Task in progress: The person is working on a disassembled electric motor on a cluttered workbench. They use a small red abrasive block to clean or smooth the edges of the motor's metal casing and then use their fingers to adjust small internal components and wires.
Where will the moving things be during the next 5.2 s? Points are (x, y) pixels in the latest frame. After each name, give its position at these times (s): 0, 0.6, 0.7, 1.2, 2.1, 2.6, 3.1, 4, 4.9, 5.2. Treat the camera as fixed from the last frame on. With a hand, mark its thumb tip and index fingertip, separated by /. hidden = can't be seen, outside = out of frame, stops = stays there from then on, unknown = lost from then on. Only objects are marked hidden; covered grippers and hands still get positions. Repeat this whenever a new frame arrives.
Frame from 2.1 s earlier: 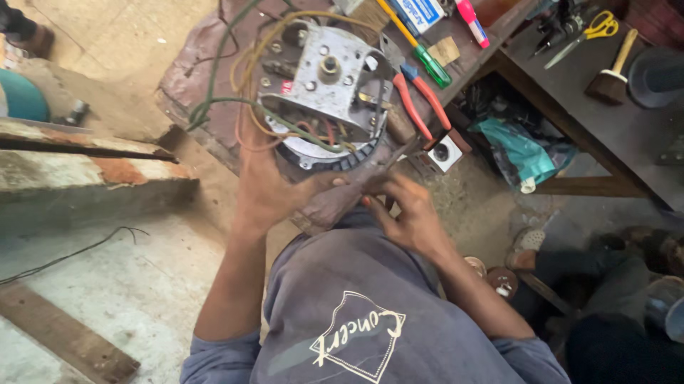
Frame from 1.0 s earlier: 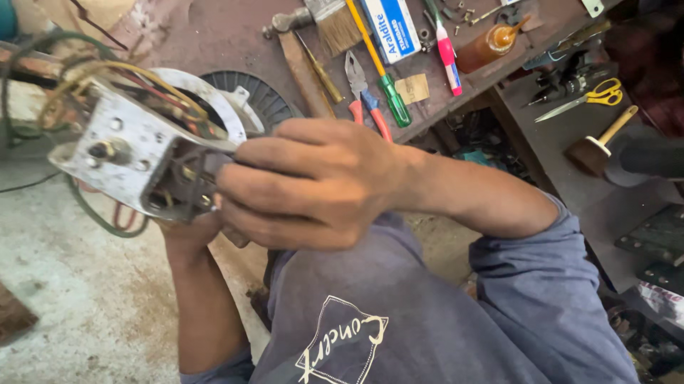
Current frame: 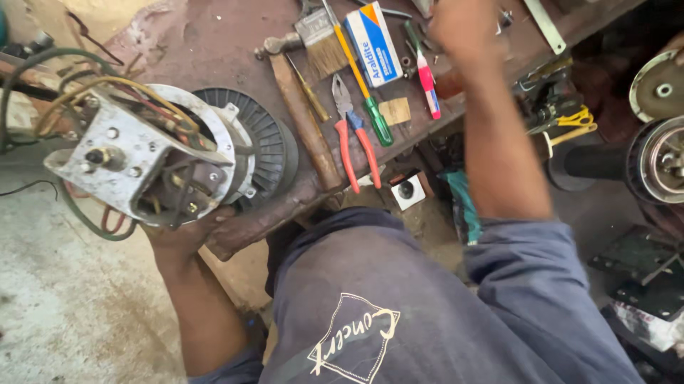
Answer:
electric motor with wires: (166, 151) (117, 172) (112, 171) (111, 162) stops
small red abrasive piece: hidden hidden hidden hidden (301, 183) (273, 165) (279, 164) (291, 165) stops
small carbon brush with spring: hidden (385, 66) (387, 93) (359, 132) (316, 193) (283, 180) hidden hidden hidden hidden
wooden-handled ball-peen hammer: (300, 112) (300, 112) (300, 112) (251, 116) (267, 112) stops
left hand: (231, 213)/(166, 168) (220, 224)/(149, 179) (199, 218)/(125, 195) (308, 200)/(265, 163) (291, 199)/(282, 176) (277, 180)/(267, 158) (285, 186)/(274, 167) (296, 198)/(284, 167) stops
right hand: (430, 15)/(440, 5) (385, 57)/(391, 38) (377, 98)/(375, 83) (372, 140)/(370, 121) (317, 194)/(314, 195) (289, 185)/(288, 173) (287, 175)/(286, 168) (293, 182)/(287, 173) (298, 184)/(291, 173) (302, 185)/(298, 178)

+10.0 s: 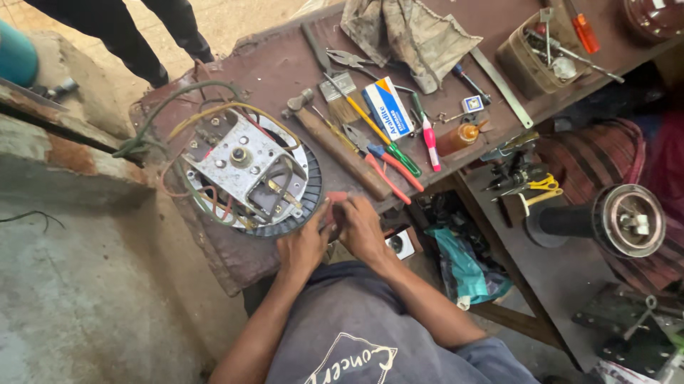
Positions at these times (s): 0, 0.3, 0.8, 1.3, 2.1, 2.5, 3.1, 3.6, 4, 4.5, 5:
small carbon brush with spring: hidden hidden hidden (342, 215) (337, 207) (336, 208) (337, 206) (338, 208) (339, 210) (365, 211) (376, 212)
right hand: (340, 222)/(340, 212) (341, 221)/(337, 207) (340, 214)/(340, 206) (341, 214)/(342, 208) (340, 216)/(341, 208) (337, 214)/(339, 208) (338, 213)/(340, 206) (337, 210)/(339, 205) (341, 215)/(346, 209) (375, 213)/(368, 215) (374, 222)/(368, 214)

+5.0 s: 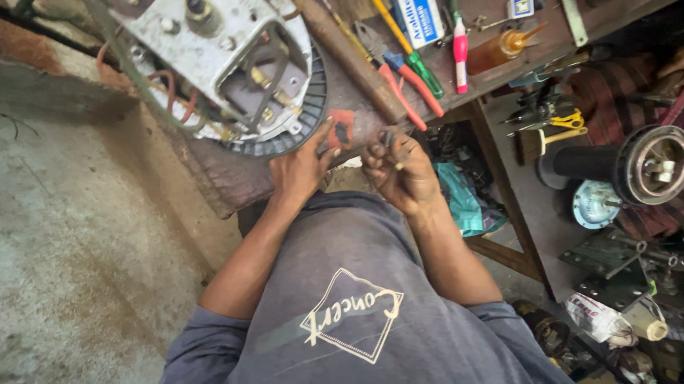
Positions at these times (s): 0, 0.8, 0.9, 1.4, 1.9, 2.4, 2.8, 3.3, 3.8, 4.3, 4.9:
right hand: (387, 153)/(380, 144) (345, 166)/(345, 144) (345, 162)/(346, 146) (343, 157)/(346, 153) (341, 158)/(346, 154) (342, 157)/(346, 148) (341, 157)/(346, 151) (344, 161)/(346, 153) (343, 159)/(346, 154) (349, 165)/(341, 153) (350, 165)/(344, 154)

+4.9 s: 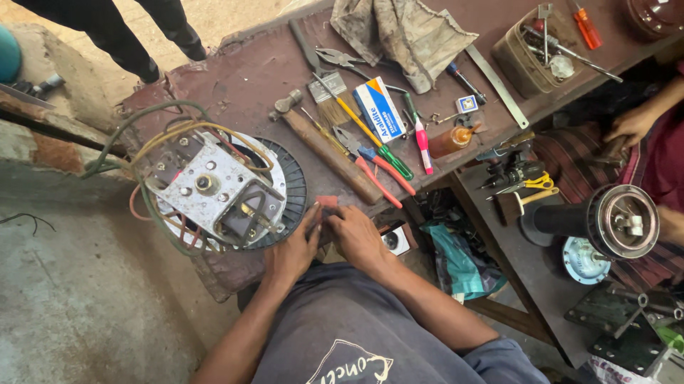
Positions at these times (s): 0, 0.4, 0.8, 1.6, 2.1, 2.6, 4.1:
right hand: (336, 234)/(330, 224) (333, 231)/(329, 221) (336, 233)/(326, 221) (328, 230)/(327, 220) (327, 228)/(330, 220) (329, 225)/(326, 215) (346, 227)/(342, 213)

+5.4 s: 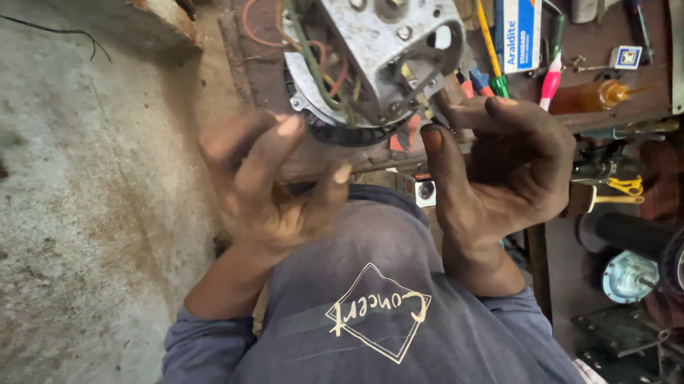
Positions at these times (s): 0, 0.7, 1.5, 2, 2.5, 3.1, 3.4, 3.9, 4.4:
electric motor with wires: (372, 59) (385, 62) (377, 67) (365, 71) (367, 39) (367, 42) (369, 39) (367, 51) (377, 57)
small carbon brush with spring: (440, 119) (445, 130) (441, 127) (430, 126) hidden hidden hidden (421, 125) (421, 133)
left hand: (346, 164)/(295, 132) (389, 137)/(309, 103) (375, 134)/(293, 99) (392, 151)/(340, 139) (374, 123)/(380, 107) (357, 112)/(371, 92) (369, 112)/(378, 89) (366, 129)/(389, 92) (377, 125)/(385, 91)
right hand: (438, 131)/(495, 114) (432, 131)/(498, 119) (424, 124)/(459, 119) (410, 131)/(444, 111) (396, 133)/(430, 108) (392, 134)/(426, 112) (399, 135)/(425, 119) (411, 133)/(432, 123) (409, 143)/(438, 117)

